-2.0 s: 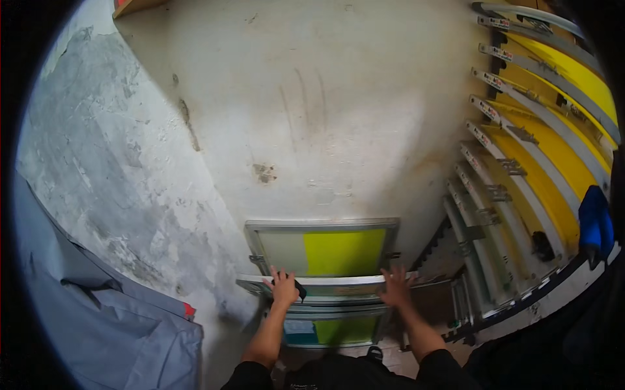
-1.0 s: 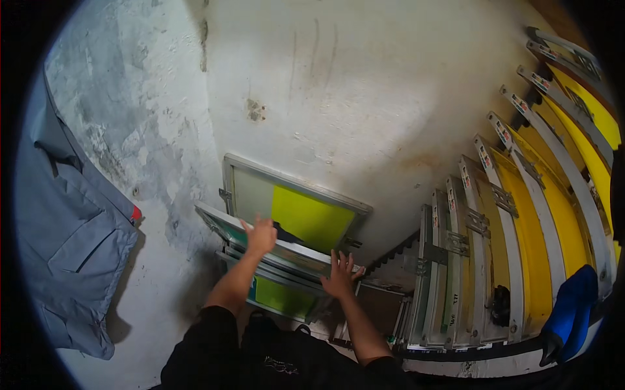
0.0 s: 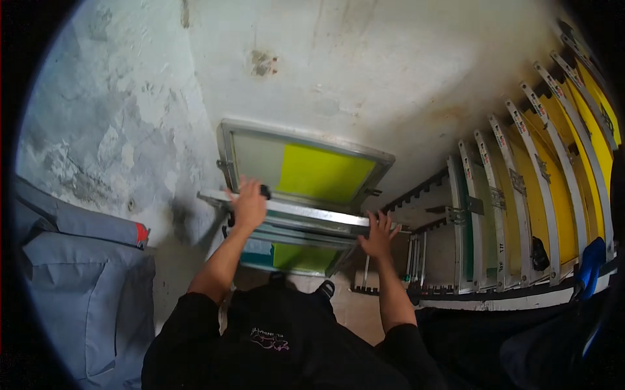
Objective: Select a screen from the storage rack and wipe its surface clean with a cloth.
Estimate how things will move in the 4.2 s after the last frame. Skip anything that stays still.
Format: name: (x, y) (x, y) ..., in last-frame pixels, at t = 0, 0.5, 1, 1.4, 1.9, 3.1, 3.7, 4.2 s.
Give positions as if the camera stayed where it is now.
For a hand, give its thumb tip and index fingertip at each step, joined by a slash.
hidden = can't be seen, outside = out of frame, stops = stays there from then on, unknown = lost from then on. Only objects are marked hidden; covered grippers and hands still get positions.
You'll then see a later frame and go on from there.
black wiping cloth: (263, 192) (310, 206) (297, 208) (391, 226) (291, 202) (307, 211) (298, 204) (383, 217)
left hand: (261, 199)/(258, 183) (304, 216)/(305, 181) (290, 220)/(287, 182) (290, 220)/(291, 191) (295, 212)/(291, 188) (296, 220)/(306, 193) (285, 212)/(283, 185) (287, 213)/(287, 192)
right hand: (359, 238)/(369, 214) (318, 232)/(331, 193) (294, 220)/(294, 202) (387, 234)/(393, 215) (286, 217)/(302, 184) (301, 224)/(309, 188) (291, 221)/(292, 200) (375, 228)/(382, 213)

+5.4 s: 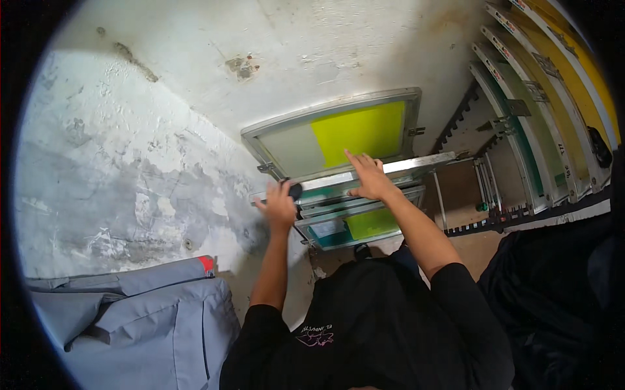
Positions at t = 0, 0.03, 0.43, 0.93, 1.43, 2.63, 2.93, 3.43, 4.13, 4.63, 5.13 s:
black wiping cloth: (293, 191) (285, 192) (275, 186) (346, 175) (424, 160) (344, 167) (258, 185) (354, 170) (349, 171) (352, 175) (355, 169)
aluminium screen frame with green mesh: (350, 183) (349, 183) (351, 183) (356, 185) (362, 180) (355, 180) (347, 182) (351, 182) (351, 183) (354, 185) (343, 190)
left hand: (293, 196)/(295, 181) (281, 198)/(282, 183) (275, 192)/(278, 183) (350, 182)/(327, 144) (361, 183)/(343, 149) (336, 175)/(331, 167) (260, 190)/(252, 181) (354, 176)/(336, 153) outside (297, 388)/(307, 379) (327, 379)/(341, 359)
right hand: (352, 193)/(347, 151) (351, 194)/(347, 152) (351, 197)/(345, 158) (347, 197)/(340, 168) (420, 170)/(424, 152) (360, 164)/(367, 139) (356, 165)/(362, 142) (358, 183)/(348, 156) (358, 181)/(349, 166) (361, 185)/(350, 169) (362, 178)/(353, 163)

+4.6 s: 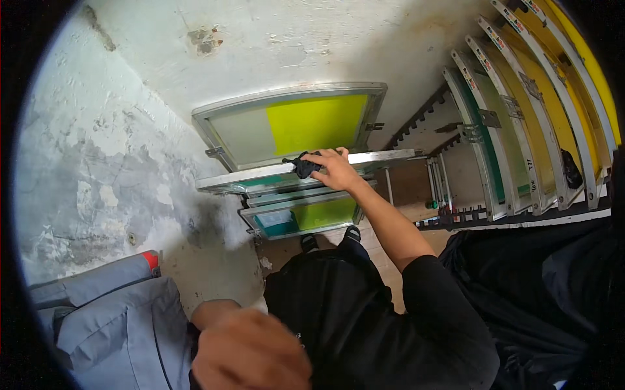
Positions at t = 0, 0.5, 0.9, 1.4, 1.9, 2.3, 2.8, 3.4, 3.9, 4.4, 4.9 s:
aluminium screen frame with green mesh: (307, 176) (294, 181) (295, 177) (293, 178) (290, 175) (299, 177) (298, 174) (296, 174) (297, 174) stops
left hand: outside outside/(313, 377) outside/(316, 384) outside/(326, 369) (334, 256)/(330, 249) (271, 294)/(266, 303) (317, 309)/(297, 337) (343, 334)/(347, 320) (271, 153)/(266, 143) (265, 146)/(264, 141) (270, 149)/(264, 136)
right hand: (313, 177)/(304, 160) (316, 169)/(307, 154) (315, 170)/(307, 154) (320, 170)/(309, 154) (321, 173)/(309, 155) (319, 176)/(307, 159) (319, 172)/(308, 157) (317, 170)/(307, 154) (320, 172)/(310, 156) (324, 174)/(310, 157) (303, 168)/(311, 153)

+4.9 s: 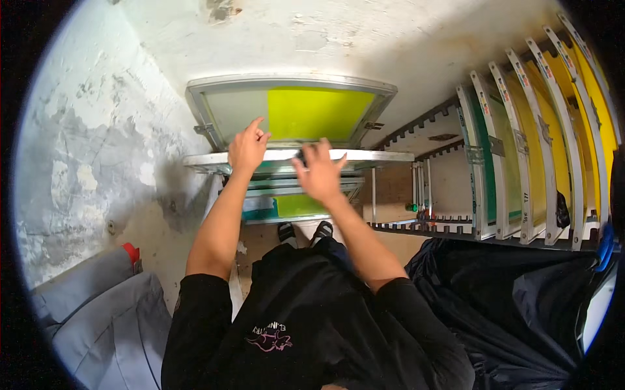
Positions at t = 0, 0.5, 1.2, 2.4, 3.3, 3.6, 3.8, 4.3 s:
black wiping cloth: (306, 155) (391, 158) (397, 156) (385, 153) (381, 156) (376, 157) stops
aluminium screen frame with green mesh: (298, 164) (312, 166) (328, 164) (299, 165) (298, 169) (305, 169) (309, 170) (313, 167)
left hand: (267, 135)/(262, 120) (273, 141)/(262, 140) (257, 140)/(250, 144) (270, 139)/(263, 143) (268, 141)/(262, 143) (266, 143)/(258, 146) (261, 143)/(254, 146) (258, 143)/(250, 149)
right hand: (300, 160)/(310, 145) (388, 157)/(390, 151) (394, 159)/(398, 150) (383, 151)/(386, 149) (376, 153)/(380, 150) (372, 156)/(375, 152) (369, 156)/(373, 153) (366, 156)/(370, 154)

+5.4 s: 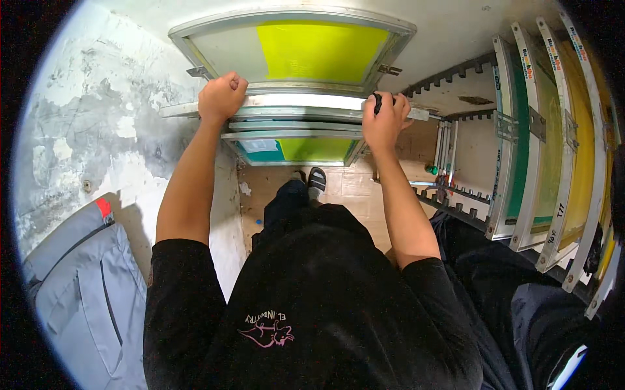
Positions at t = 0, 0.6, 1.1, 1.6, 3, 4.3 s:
black wiping cloth: (378, 102) (378, 106) (373, 102) (350, 110) (377, 118) (384, 117)
aluminium screen frame with green mesh: (298, 107) (296, 111) (292, 111) (283, 113) (287, 120) (296, 115)
left hand: (243, 79)/(237, 85) (244, 84)/(240, 89) (247, 84)/(242, 90) (251, 91)/(246, 94) (251, 99)/(247, 103) (239, 97)/(236, 102)
right hand: (370, 99)/(378, 97) (373, 103)/(380, 101) (369, 103)/(379, 100) (345, 108)/(353, 102) (374, 117)/(383, 111) (382, 114)/(386, 111)

